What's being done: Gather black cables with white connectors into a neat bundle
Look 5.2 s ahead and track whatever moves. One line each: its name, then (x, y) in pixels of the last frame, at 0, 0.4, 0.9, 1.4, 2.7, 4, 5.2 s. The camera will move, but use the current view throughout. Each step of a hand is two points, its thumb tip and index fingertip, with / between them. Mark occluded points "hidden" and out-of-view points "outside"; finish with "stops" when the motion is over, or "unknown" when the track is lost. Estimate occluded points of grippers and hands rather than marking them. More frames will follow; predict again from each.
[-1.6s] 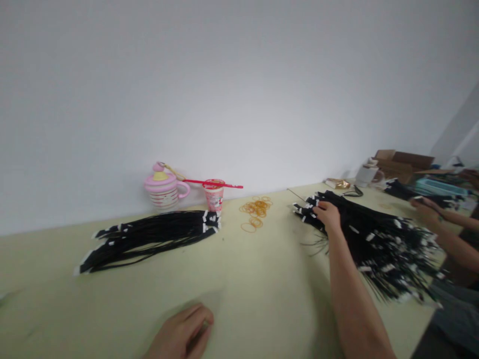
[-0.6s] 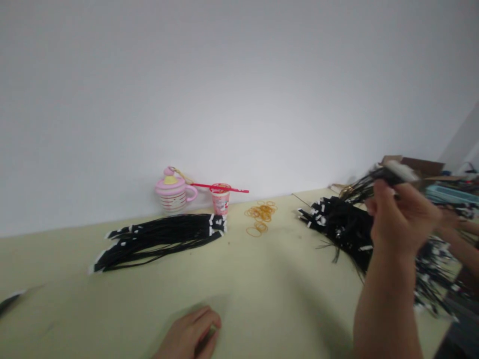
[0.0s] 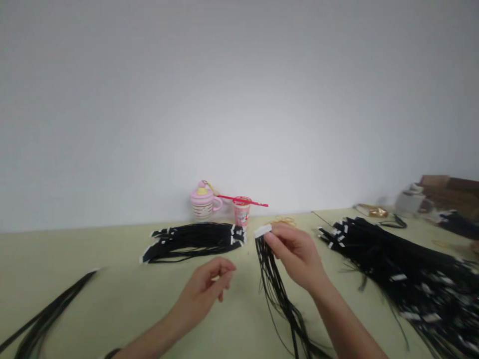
black cable harness with white connectors: (275, 282) (217, 239) (216, 231) (210, 235) (218, 233) (208, 228) (213, 232)
left hand: (235, 269)/(236, 272) (221, 203)/(222, 201) (223, 215)/(222, 221) (220, 201)/(220, 207) (220, 201)/(220, 205) (201, 191)/(203, 196) (209, 198)/(209, 217)
right hand: (267, 231)/(272, 251) (230, 203)/(228, 213) (233, 196)/(234, 210) (220, 211)/(219, 215) (226, 211)/(226, 209) (209, 237)/(210, 239) (222, 216)/(228, 215)

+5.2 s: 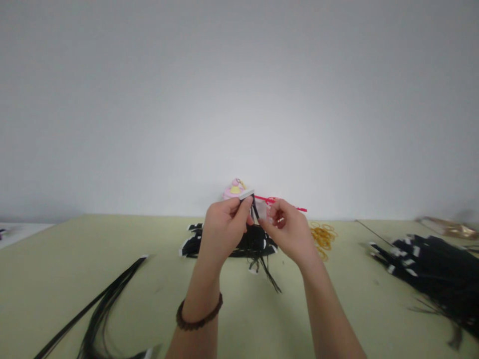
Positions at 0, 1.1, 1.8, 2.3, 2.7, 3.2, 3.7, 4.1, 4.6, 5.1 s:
black cable harness with white connectors: (255, 239) (247, 240) (247, 244) (251, 247) (261, 239) (262, 238) (253, 239) (257, 241) (245, 247) (263, 242)
left hand: (252, 200)/(251, 222) (243, 194)/(241, 215) (247, 195)/(242, 217) (255, 200)/(250, 218) (268, 208)/(268, 210) (264, 206)/(267, 216) (263, 203)/(269, 214) (262, 202)/(263, 219) (261, 203)/(261, 218) (258, 198)/(262, 212)
right hand: (263, 221)/(270, 221) (257, 243)/(254, 250) (257, 252)/(253, 254) (253, 233)/(260, 237) (264, 222)/(262, 229) (262, 220)/(263, 226) (301, 194)/(294, 195) (264, 200)/(263, 218) (252, 227)/(255, 229) (268, 213)/(268, 218)

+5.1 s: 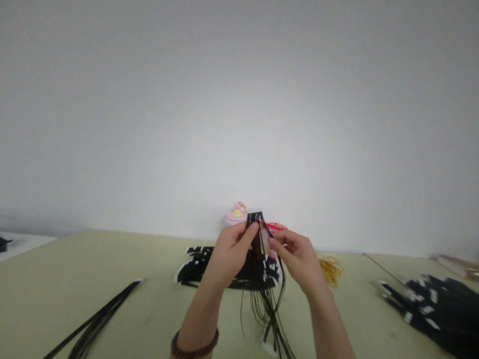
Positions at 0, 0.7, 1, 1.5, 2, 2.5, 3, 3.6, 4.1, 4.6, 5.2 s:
black cable harness with white connectors: (263, 269) (254, 261) (255, 262) (262, 260) (277, 255) (276, 272) (280, 260) (288, 224) (277, 223) (277, 245) (281, 313)
left hand: (259, 224)/(263, 237) (252, 216)/(262, 228) (254, 217)/(267, 226) (265, 245)/(277, 221) (256, 238)/(268, 232) (270, 230)/(274, 238) (266, 239)/(269, 251) (233, 231)/(248, 219) (265, 233)/(272, 241) (266, 242)/(275, 257) (289, 274)/(276, 287)
right hand: (269, 239)/(269, 244) (263, 241)/(268, 244) (251, 252)/(256, 242) (252, 257)/(264, 227) (272, 234)/(266, 234) (266, 246)/(264, 250) (268, 257)/(269, 255) (307, 232)/(308, 233) (296, 230)/(291, 239) (301, 259)/(302, 257) (272, 290)/(272, 291)

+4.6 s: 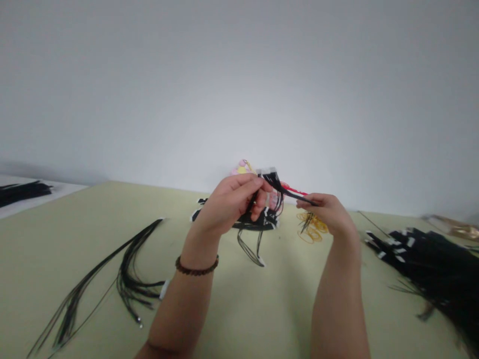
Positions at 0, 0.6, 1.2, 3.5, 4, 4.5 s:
black cable harness with white connectors: (275, 189) (273, 232) (261, 274) (213, 282) (221, 272) (228, 306)
left hand: (265, 180)/(272, 192) (283, 203)/(271, 214) (287, 217)/(263, 239) (172, 240)/(174, 234) (174, 235)/(180, 229) (216, 256)/(223, 251)
right hand: (297, 204)/(298, 204) (268, 218)/(267, 220) (258, 249)/(252, 250) (262, 314)/(260, 302) (292, 256)/(284, 247) (325, 249)/(315, 238)

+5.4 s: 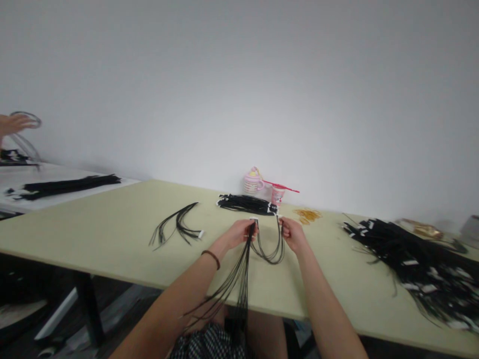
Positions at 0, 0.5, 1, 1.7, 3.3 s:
black cable harness with white connectors: (249, 251) (248, 254) (245, 256) (248, 258) (261, 262)
left hand: (256, 222)/(258, 227) (255, 219)/(258, 229) (254, 221)/(253, 231) (258, 224)/(258, 232) (272, 249)/(275, 237)
right hand: (281, 215)/(278, 214) (265, 220)/(262, 219) (261, 223)/(259, 223) (261, 225)/(260, 224) (276, 217)/(272, 216)

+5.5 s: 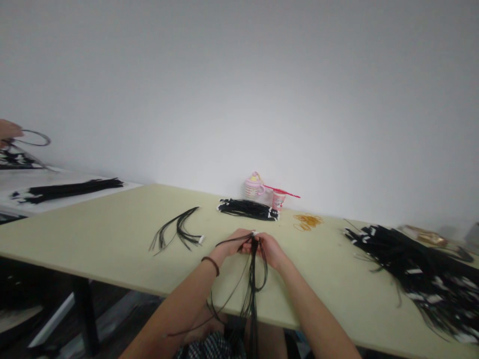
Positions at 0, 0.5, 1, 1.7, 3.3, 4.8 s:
black cable harness with white connectors: (253, 267) (257, 270) (256, 266) (253, 269) (253, 274) (254, 233)
left hand: (257, 233)/(258, 233) (260, 235)/(255, 242) (256, 232)/(258, 234) (259, 236)/(257, 238) (255, 235)/(258, 238) (260, 193)/(262, 194)
right hand: (253, 230)/(248, 233) (258, 230)/(256, 238) (261, 228)/(258, 228) unknown

